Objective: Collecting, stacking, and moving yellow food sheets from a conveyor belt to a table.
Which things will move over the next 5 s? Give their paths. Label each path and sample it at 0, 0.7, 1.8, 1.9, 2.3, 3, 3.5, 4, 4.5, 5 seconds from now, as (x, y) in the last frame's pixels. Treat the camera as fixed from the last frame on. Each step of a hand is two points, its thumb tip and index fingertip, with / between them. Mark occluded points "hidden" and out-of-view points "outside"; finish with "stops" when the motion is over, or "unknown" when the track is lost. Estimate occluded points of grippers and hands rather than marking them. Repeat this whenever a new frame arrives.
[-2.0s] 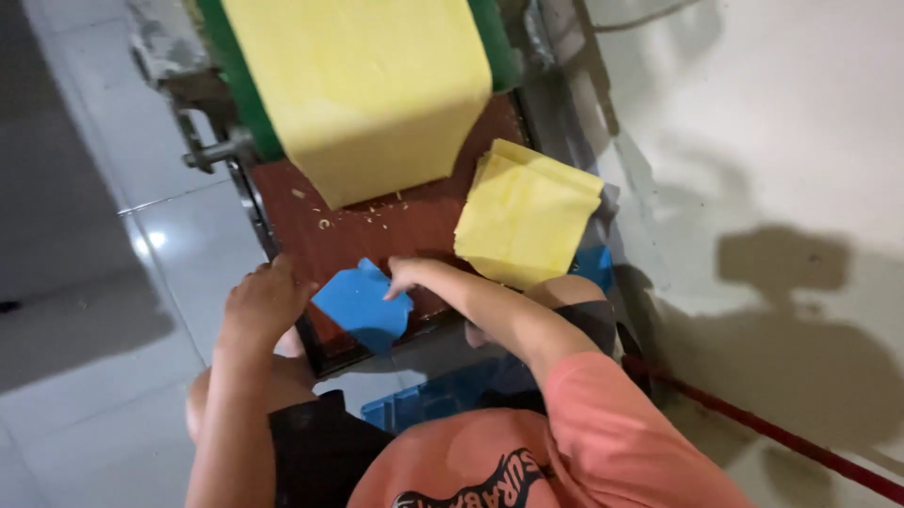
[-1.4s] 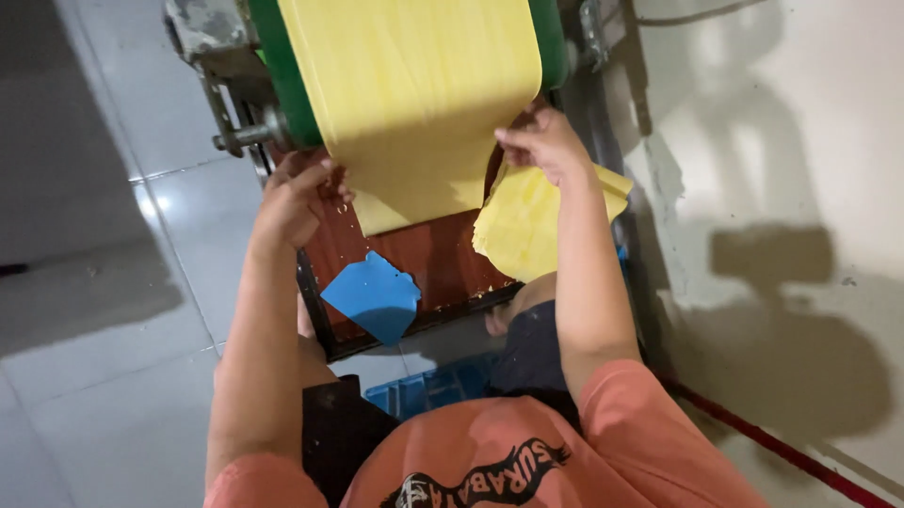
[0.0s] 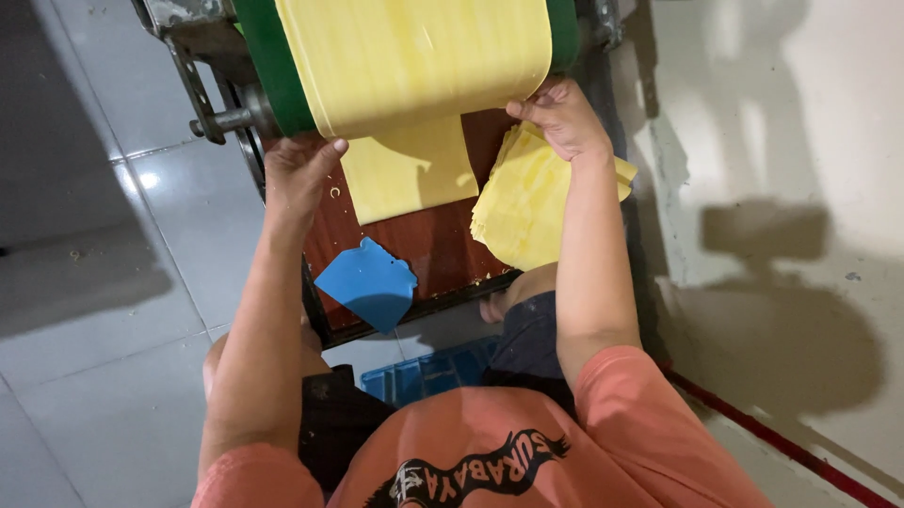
left hand: (345, 142)/(340, 120) (364, 163)/(352, 180) (371, 215)/(354, 217) (370, 218)/(350, 208) (372, 230)/(359, 203) (372, 151)/(352, 124) (364, 144)/(364, 133) (380, 155)/(360, 177) (375, 192)/(359, 196) (372, 217)/(355, 212)
right hand: (508, 107)/(540, 121) (479, 139)/(503, 143) (467, 182)/(481, 164) (466, 184)/(481, 159) (471, 187)/(476, 156) (500, 108)/(504, 71) (497, 110)/(550, 123) (481, 143)/(492, 137) (468, 162)/(475, 151) (472, 178)/(480, 156)

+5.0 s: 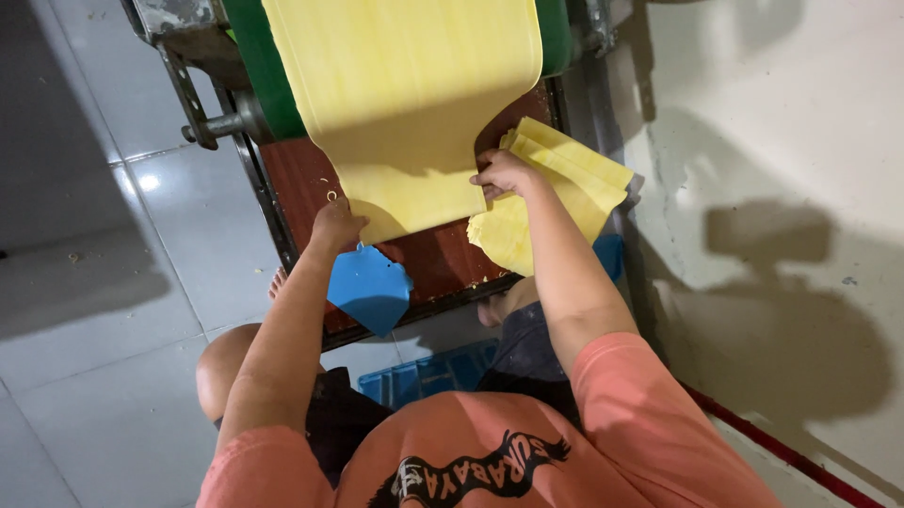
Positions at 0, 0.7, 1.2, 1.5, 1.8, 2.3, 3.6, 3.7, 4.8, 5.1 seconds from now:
left hand: (367, 220)/(351, 215) (369, 240)/(359, 212) (369, 155)/(354, 126) (362, 150)/(362, 136) (372, 151)/(364, 166) (377, 188)/(362, 191) (372, 224)/(320, 180) (369, 191)/(302, 147) (380, 165)/(360, 181) (378, 188)/(364, 191)
right hand: (468, 182)/(476, 159) (470, 189)/(475, 158) (492, 119)/(491, 88) (495, 116)/(512, 120) (486, 134)/(486, 118) (474, 160)/(481, 144) (474, 179)/(488, 152) (478, 155)/(498, 118) (473, 151)/(484, 123) (460, 167)/(473, 151)

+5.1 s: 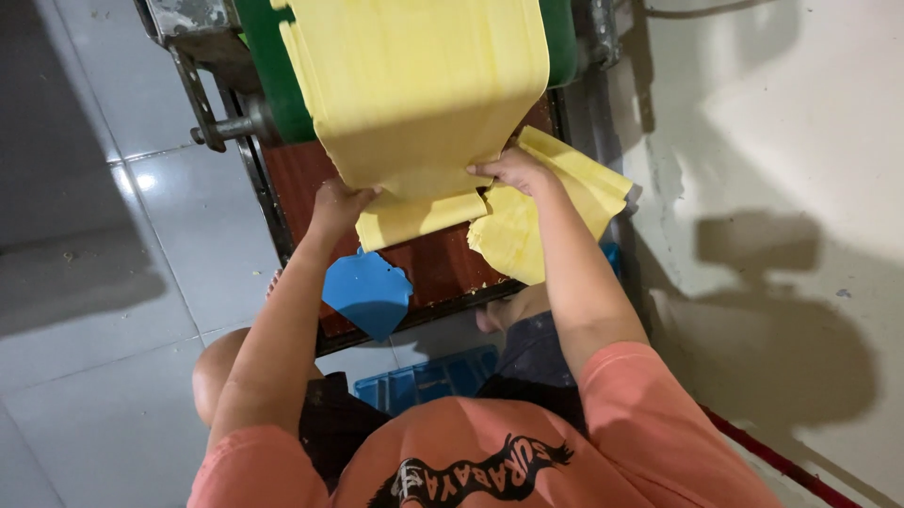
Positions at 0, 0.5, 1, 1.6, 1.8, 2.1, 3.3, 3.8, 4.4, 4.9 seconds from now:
left hand: (381, 191)/(367, 194) (389, 235)/(362, 228) (381, 244)/(349, 216) (364, 186)/(292, 149) (366, 160)/(328, 131) (364, 145)/(352, 120) (373, 196)/(355, 212) (375, 226)/(356, 217) (377, 228)/(339, 200) (378, 158)/(369, 138)
right hand: (462, 172)/(474, 157) (461, 203)/(489, 186) (455, 211)/(491, 181) (479, 162)/(497, 133) (522, 143)/(521, 110) (509, 127)/(563, 134) (451, 173)/(476, 157) (462, 200)/(472, 181) (473, 192)/(478, 188) (517, 136)/(576, 128)

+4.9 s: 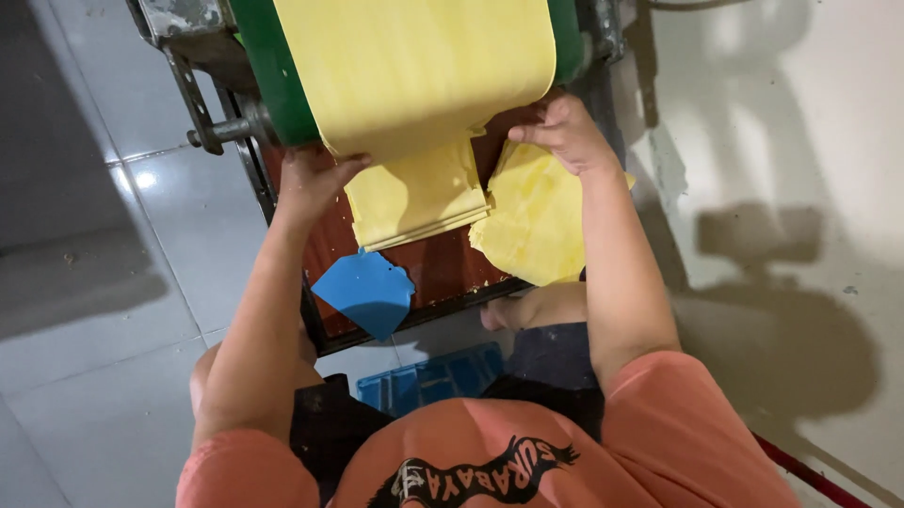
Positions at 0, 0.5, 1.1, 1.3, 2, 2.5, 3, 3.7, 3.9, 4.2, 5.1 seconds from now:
left hand: (370, 159)/(361, 138) (370, 154)/(368, 129) (386, 174)/(376, 171) (374, 179)/(360, 175) (357, 135)/(347, 118) (365, 152)/(365, 137) (372, 159)/(365, 161) (372, 194)/(361, 205) (368, 207)/(359, 220) (372, 227)/(356, 228) (365, 155)/(345, 125)
right hand: (513, 135)/(571, 126) (500, 123)/(501, 119) (472, 168)/(480, 141) (462, 173)/(473, 156) (497, 117)/(500, 97) (504, 116)/(509, 111) (483, 156)/(486, 121) (475, 192)/(482, 169) (474, 202)/(500, 204) (470, 204)/(500, 210) (517, 118)/(536, 118)

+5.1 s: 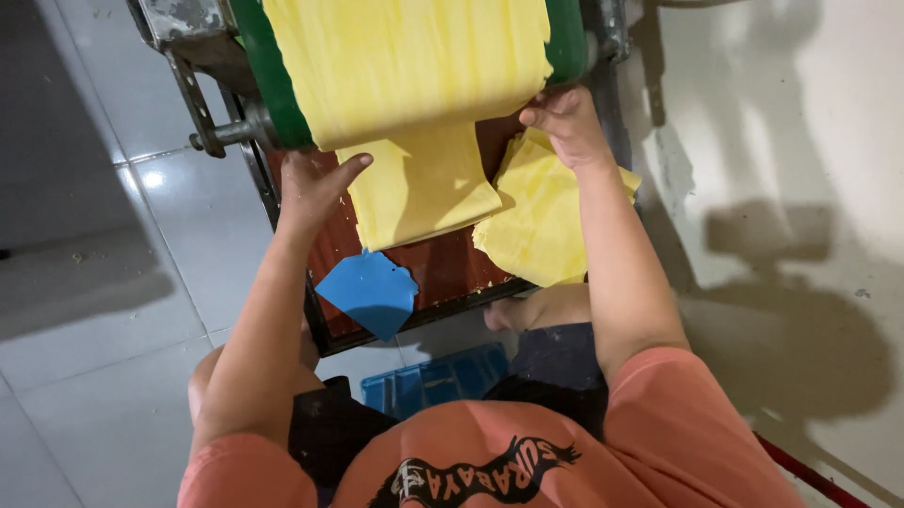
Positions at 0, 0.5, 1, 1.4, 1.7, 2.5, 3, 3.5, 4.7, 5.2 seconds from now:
left hand: (367, 156)/(346, 125) (368, 158)/(364, 138) (367, 161)/(367, 155) (379, 178)/(369, 183) (380, 196)/(365, 195) (379, 225)/(361, 222) (368, 222)/(344, 212) (364, 159)/(357, 135) (385, 187)/(377, 190) (370, 224)/(355, 215)
right hand: (520, 118)/(539, 118) (494, 132)/(496, 116) (490, 141)/(488, 127) (479, 169)/(484, 140) (466, 180)/(478, 160) (471, 192)/(482, 166) (485, 186)/(491, 164) (500, 129)/(550, 139) (453, 179)/(475, 164) (468, 192)/(480, 164)

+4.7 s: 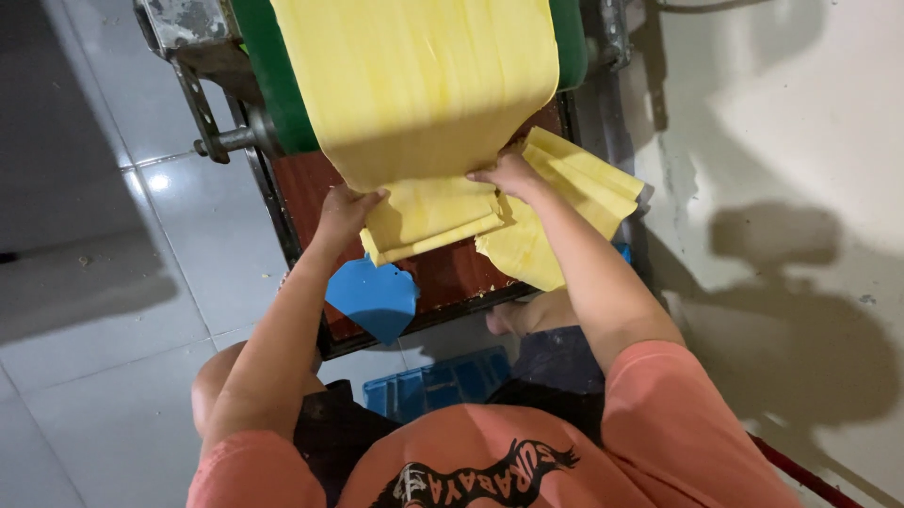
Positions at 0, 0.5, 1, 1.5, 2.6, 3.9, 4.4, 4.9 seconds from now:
long yellow dough sheet: (422, 124) (424, 124) (425, 122) (422, 121) (425, 128) (427, 134) (425, 185) (427, 196)
left hand: (388, 190)/(380, 193) (373, 227)/(358, 218) (369, 202)/(344, 188) (377, 156)/(352, 119) (391, 174)/(387, 186) (376, 222)/(369, 230) (385, 202)/(403, 203) (371, 207)/(356, 220)
right hand: (455, 182)/(477, 168) (470, 195)/(482, 167) (479, 183)/(491, 153) (514, 128)/(571, 137) (490, 175)/(489, 147) (486, 183)/(505, 151) (510, 194)/(482, 196) (457, 171)/(495, 147)

